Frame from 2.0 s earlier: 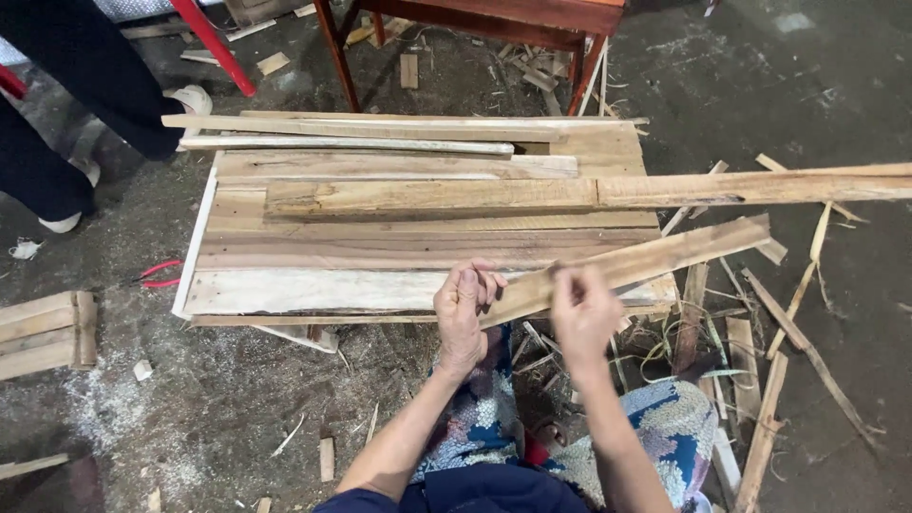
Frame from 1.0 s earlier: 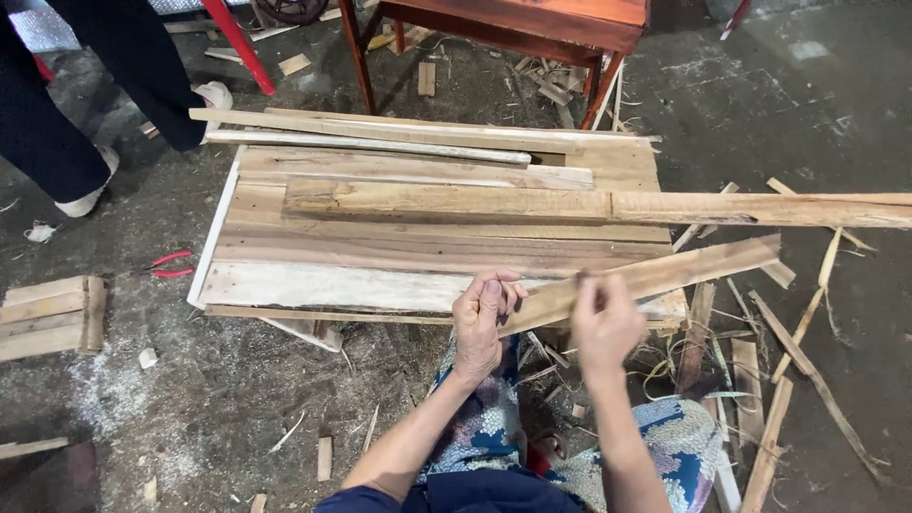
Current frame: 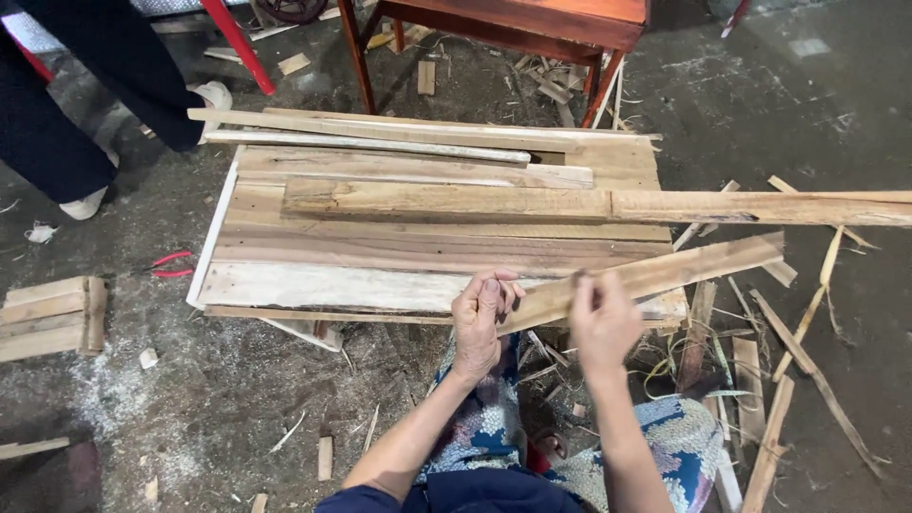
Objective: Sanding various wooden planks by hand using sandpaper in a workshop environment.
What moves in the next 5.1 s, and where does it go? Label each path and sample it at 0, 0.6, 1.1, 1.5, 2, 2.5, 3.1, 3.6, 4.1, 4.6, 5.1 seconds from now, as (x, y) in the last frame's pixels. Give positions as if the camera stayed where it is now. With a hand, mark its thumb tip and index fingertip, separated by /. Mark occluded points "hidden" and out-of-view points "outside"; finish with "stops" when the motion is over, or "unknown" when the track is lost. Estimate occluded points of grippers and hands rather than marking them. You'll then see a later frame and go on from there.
thin flat wooden slat: (637, 279) (639, 278) (638, 280) (645, 276) (650, 273) (601, 268) (604, 266) (634, 269) (631, 267) (636, 265) (641, 266)
small reddish-brown sandpaper piece: (581, 278) (585, 274) (540, 289) (583, 279) (578, 282) (649, 262) (648, 260) (651, 305) (639, 301) (626, 302) (629, 309)
left hand: (492, 278)/(516, 274) (493, 279)/(516, 275) (491, 280)/(514, 276) (496, 279)/(520, 275) (497, 280)/(520, 275) (415, 237)/(432, 222) (479, 270)/(472, 226) (505, 276)/(511, 265) (511, 276)/(517, 266) (516, 278)/(524, 267) (520, 280)/(528, 263)
right hand: (573, 281)/(573, 296) (576, 275)/(577, 290) (553, 282)/(553, 300) (580, 275)/(582, 295) (575, 279)/(580, 297) (654, 261)/(654, 264) (656, 258)/(657, 264) (664, 281)/(665, 280) (666, 294)/(649, 272) (638, 307)/(636, 292) (627, 303)/(639, 283)

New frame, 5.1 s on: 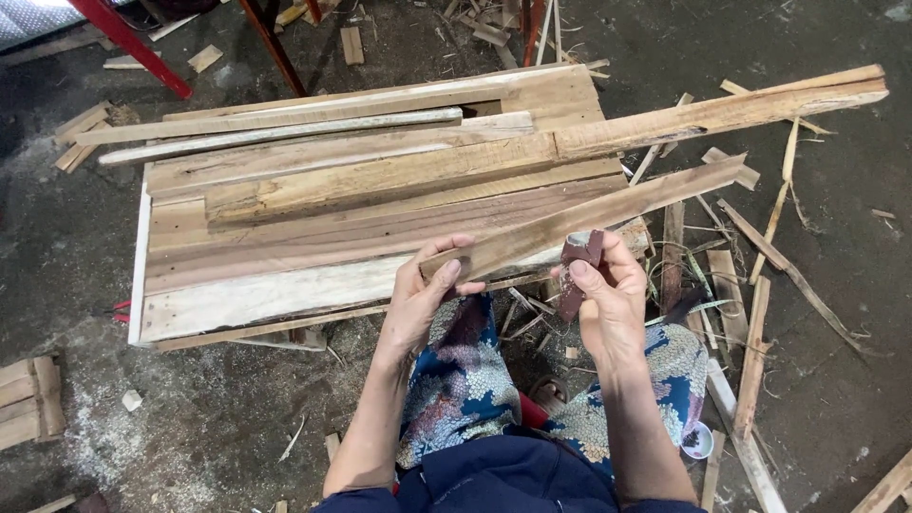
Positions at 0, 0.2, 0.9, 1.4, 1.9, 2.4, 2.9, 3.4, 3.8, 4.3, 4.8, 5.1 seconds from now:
thin flat wooden slat: (581, 218) (578, 219) (578, 220) (581, 217) (580, 215) (576, 222) (571, 222) (567, 229) stops
small reddish-brown sandpaper piece: (577, 265) (575, 255) (537, 232) (554, 226) (568, 216) (592, 201) (591, 201) (583, 208) (579, 213) (576, 219) (599, 216) (593, 221)
left hand: (461, 257)/(468, 236) (461, 257)/(466, 232) (460, 264)/(466, 244) (459, 263)/(465, 245) (460, 262)/(464, 244) (458, 264)/(462, 250) (459, 268)/(455, 250) (454, 273)/(450, 251) (461, 282)/(454, 246) (459, 283)/(451, 246) (465, 284)/(458, 247) (466, 286)/(458, 251)
right hand: (573, 259)/(584, 236) (565, 255)/(579, 248) (546, 243)/(533, 228) (560, 237)/(547, 223) (573, 226)/(562, 211) (593, 212)/(588, 197) (603, 211)/(595, 195) (599, 224)/(586, 202) (598, 222)/(585, 205) (599, 228)/(582, 202) (612, 226)/(596, 212) (609, 235)/(596, 212)

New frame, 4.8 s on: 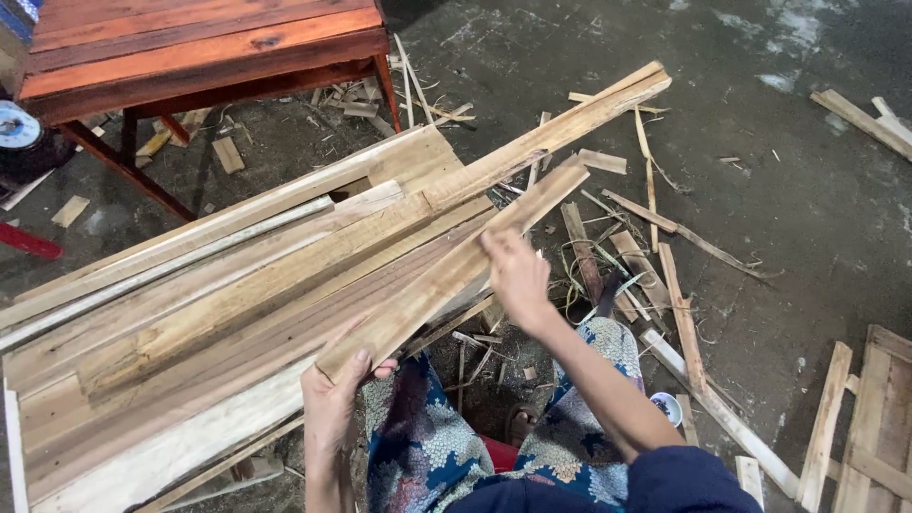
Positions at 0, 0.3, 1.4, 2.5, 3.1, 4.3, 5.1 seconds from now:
small reddish-brown sandpaper piece: (483, 241) (480, 248) (490, 239) (471, 253) (454, 284) (491, 244) (479, 273)
left hand: (370, 351)/(357, 315) (372, 352)/(360, 319) (373, 357)/(365, 326) (372, 349)/(360, 318) (368, 348)/(360, 319) (370, 348)/(361, 318) (317, 342)/(311, 325)
right hand: (498, 247)/(480, 238) (498, 255)/(479, 239) (507, 256)/(487, 236) (499, 262)/(474, 239) (479, 280)/(457, 265) (512, 259)/(492, 235) (484, 280)/(470, 269)

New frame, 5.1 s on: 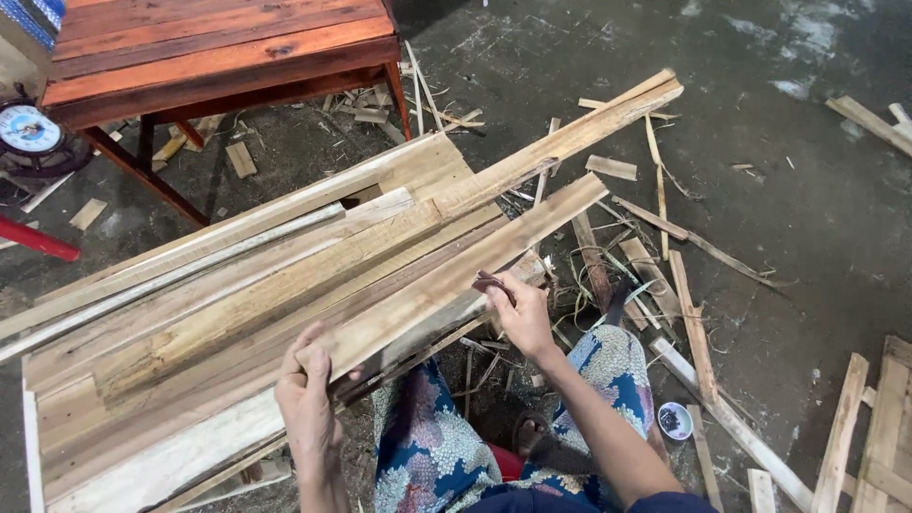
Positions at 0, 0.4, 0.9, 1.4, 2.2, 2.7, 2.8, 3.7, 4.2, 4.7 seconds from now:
small reddish-brown sandpaper piece: (486, 282) (460, 319) (464, 358) (470, 363) (484, 379) (484, 382) (476, 378) (479, 381) (490, 374) (487, 381)
left hand: (325, 350)/(319, 333) (363, 349)/(350, 322) (439, 361)/(441, 351) (468, 377)/(472, 350) (475, 384)/(457, 338) (487, 393)/(476, 355) (479, 389)/(468, 353) (466, 386)/(473, 369) (479, 388)/(484, 374) (472, 382)/(483, 375)
right hand: (491, 290)/(477, 278) (475, 313)/(472, 325) (476, 371)/(477, 352) (479, 378)/(478, 365) (490, 359)/(495, 342) (488, 367)/(486, 360) (485, 373)/(481, 358) (491, 372)/(486, 369) (491, 364)/(500, 337) (495, 371)/(493, 363)

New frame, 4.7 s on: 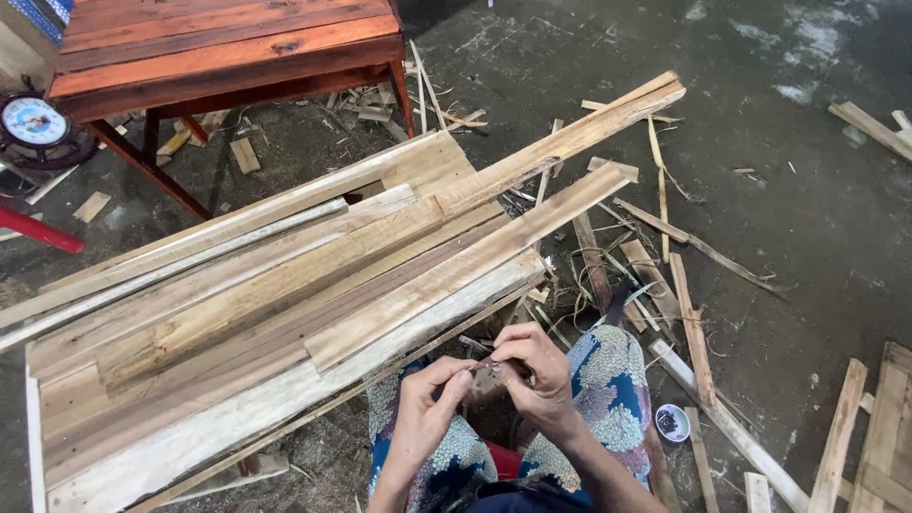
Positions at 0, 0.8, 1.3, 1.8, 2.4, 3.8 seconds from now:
small reddish-brown sandpaper piece: (486, 376) (470, 374) (464, 363) (464, 359) (475, 291) (490, 265)
left hand: (471, 377)/(482, 371) (463, 368)/(468, 361) (452, 353)/(454, 343) (460, 349)/(459, 332) (408, 319)/(399, 301) (402, 319)/(374, 296)
right hand: (494, 366)/(492, 359) (472, 379)/(472, 349) (450, 382)/(460, 334) (456, 370)/(453, 315) (473, 290)/(461, 278) (482, 267)/(477, 269)

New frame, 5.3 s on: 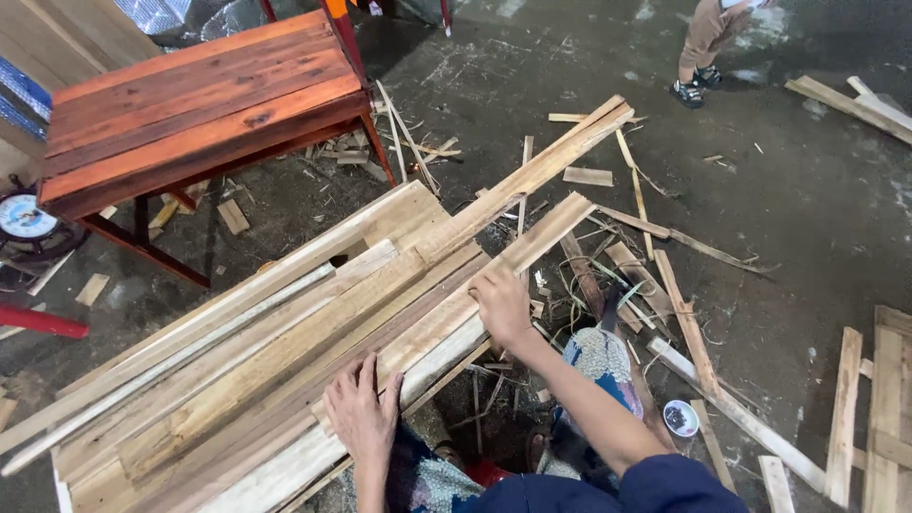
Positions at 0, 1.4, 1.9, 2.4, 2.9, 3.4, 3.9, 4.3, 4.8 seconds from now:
left hand: (402, 373)/(371, 355) (401, 378)/(370, 358) (346, 415)/(304, 402) (343, 411)/(310, 404) (332, 413)/(328, 410) (337, 415)/(339, 398) (334, 415)/(335, 403) stops
right hand: (480, 288)/(472, 298) (472, 290)/(462, 290) (470, 291)/(473, 281) (468, 291)/(467, 283) (473, 290)/(469, 278) (469, 307)/(466, 310) (471, 301)/(461, 304) (479, 288)/(473, 293) (473, 286)/(474, 294)

